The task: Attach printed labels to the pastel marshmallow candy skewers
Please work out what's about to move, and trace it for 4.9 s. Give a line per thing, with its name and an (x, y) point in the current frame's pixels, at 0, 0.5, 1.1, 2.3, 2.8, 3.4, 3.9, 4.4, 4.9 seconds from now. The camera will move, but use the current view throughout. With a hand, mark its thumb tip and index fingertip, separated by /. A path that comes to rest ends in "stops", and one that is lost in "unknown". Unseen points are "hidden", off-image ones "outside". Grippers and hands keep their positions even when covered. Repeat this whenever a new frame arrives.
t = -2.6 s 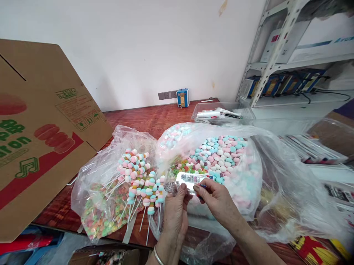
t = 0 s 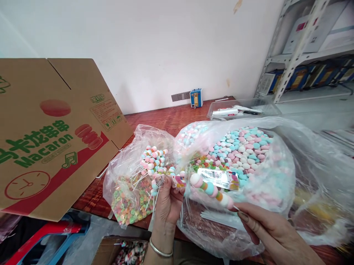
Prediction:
clear printed candy sleeve: (170, 181) (177, 181) (178, 186) (201, 193) (209, 194) (196, 185) (185, 181) (192, 184) (192, 177)
pastel marshmallow skewer: (212, 191) (216, 196) (220, 191) (223, 172) (220, 173) (230, 174) (216, 201) (218, 203) (211, 196)
left hand: (168, 177)/(170, 179) (173, 178)/(175, 177) (181, 182)/(179, 179) (218, 194)/(214, 193) (213, 190)/(208, 187) (194, 179)/(194, 179) (184, 174)/(185, 175) (194, 177)/(191, 178) (194, 171)/(194, 168)
right hand: (239, 215)/(228, 209) (247, 221)/(234, 212) (248, 219)/(236, 210) (222, 195)/(219, 200) (225, 193)/(222, 202) (235, 203)/(229, 200) (241, 228)/(226, 219) (243, 232)/(231, 221) (237, 218)/(230, 224)

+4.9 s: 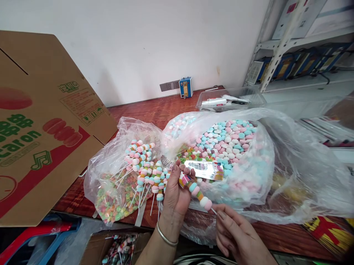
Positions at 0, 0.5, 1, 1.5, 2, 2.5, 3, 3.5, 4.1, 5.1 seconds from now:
clear printed candy sleeve: (176, 172) (176, 172) (175, 171) (177, 169) (179, 172) (175, 173) (181, 174) (180, 177) (185, 173) (189, 171)
pastel marshmallow skewer: (194, 189) (194, 190) (194, 187) (190, 178) (189, 182) (182, 180) (186, 179) (185, 181) (189, 176) (191, 173)
left hand: (178, 165)/(179, 162) (184, 165)/(184, 163) (177, 165)/(187, 164) (184, 167)/(191, 165) (188, 164)/(190, 163) (171, 162)/(175, 160) (185, 164)/(186, 171) (179, 162)/(181, 163) (198, 179)/(196, 169) (184, 165)/(186, 164)
right hand: (218, 209)/(211, 215) (214, 219)/(209, 215) (216, 203)/(213, 218) (207, 201)/(203, 203) (206, 201)/(202, 202) (209, 207)/(205, 211) (203, 203)/(202, 206) (205, 207)/(203, 210) (212, 195)/(208, 204) (212, 202)/(210, 209)

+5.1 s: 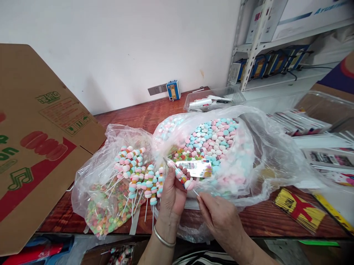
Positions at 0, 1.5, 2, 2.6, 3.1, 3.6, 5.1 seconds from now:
clear printed candy sleeve: (178, 172) (173, 176) (174, 170) (169, 177) (171, 177) (173, 175) (172, 179)
pastel marshmallow skewer: (180, 174) (176, 179) (178, 172) (175, 181) (178, 181) stops
left hand: (173, 167)/(175, 165) (169, 167)/(173, 166) (177, 172)/(176, 167) (170, 171)/(176, 169) (171, 169)/(179, 173) (169, 169)/(179, 171) (171, 159)/(172, 167)
right hand: (200, 199)/(199, 206) (193, 196)/(191, 205) (198, 192)/(193, 199) (199, 202)/(189, 187) (198, 197)/(195, 185) (196, 196)/(194, 210) (196, 206)/(193, 204)

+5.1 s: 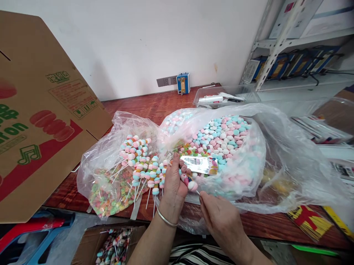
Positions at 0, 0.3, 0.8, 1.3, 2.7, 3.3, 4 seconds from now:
clear printed candy sleeve: (178, 172) (179, 167) (185, 167) (186, 165) (186, 169) (187, 169) (183, 169)
pastel marshmallow skewer: (183, 177) (184, 171) (189, 170) (190, 169) (190, 172) (190, 173) (187, 173)
left hand: (179, 152)/(179, 160) (182, 156)/(183, 157) (185, 161)/(189, 160) (190, 166)/(191, 167) (192, 166)/(191, 166) (192, 168)/(192, 168) (185, 159)/(189, 163)
right hand: (201, 200)/(197, 198) (205, 192)/(199, 196) (210, 193)/(205, 194) (213, 192)/(207, 192) (211, 187)/(208, 180) (216, 177)/(212, 188) (205, 197)/(202, 202)

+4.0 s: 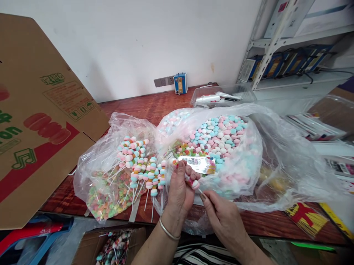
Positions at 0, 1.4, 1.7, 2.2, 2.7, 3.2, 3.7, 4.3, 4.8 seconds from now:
clear printed candy sleeve: (181, 169) (192, 165) (192, 165) (191, 166) (184, 168) (187, 167) (191, 163) (195, 161) (195, 161)
pastel marshmallow skewer: (185, 174) (194, 167) (194, 167) (193, 169) (186, 170) (188, 169) (192, 164) (195, 161) (195, 161)
left hand: (182, 160)/(186, 163) (200, 180)/(201, 174) (197, 179)/(202, 175) (197, 180)/(200, 182) (183, 158)/(184, 158) (192, 161)/(195, 167) (201, 168)/(203, 165) (214, 180)/(216, 194) (211, 178)/(212, 181)
right hand: (203, 197)/(200, 202) (208, 188)/(206, 191) (204, 189)/(206, 198) (206, 187)/(206, 194) (203, 189)/(200, 191) (203, 190)/(199, 190) (205, 185)/(201, 188) (211, 181)/(209, 188) (211, 184)/(209, 193)

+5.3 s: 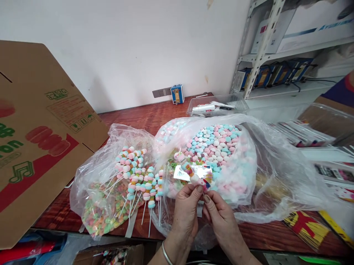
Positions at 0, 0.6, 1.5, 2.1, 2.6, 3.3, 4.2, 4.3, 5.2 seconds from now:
clear printed candy sleeve: (190, 171) (189, 168) (189, 169) (192, 179) (195, 175) (219, 192) (208, 177) (214, 177) (226, 184)
pastel marshmallow skewer: (190, 171) (189, 168) (189, 169) (192, 179) (196, 177) (219, 195) (208, 179) (213, 179) (224, 184)
gold twist tie: hidden hidden hidden hidden hidden (297, 216) (245, 219) (242, 218) (211, 195)
left hand: (202, 185)/(201, 185) (200, 187)/(203, 185) (200, 186)/(204, 186) (206, 202)/(209, 195) (207, 196)/(205, 190) (226, 217)/(228, 223) (211, 192)/(211, 194) (209, 191)/(211, 193) (206, 194)/(210, 192)
right hand: (203, 195)/(201, 203) (207, 202)/(200, 189) (201, 193)/(197, 196) (205, 200)/(202, 202) (212, 196)/(208, 207) (294, 222)/(303, 245) (250, 222)/(250, 228) (252, 228)/(256, 239) (214, 198)/(214, 205)

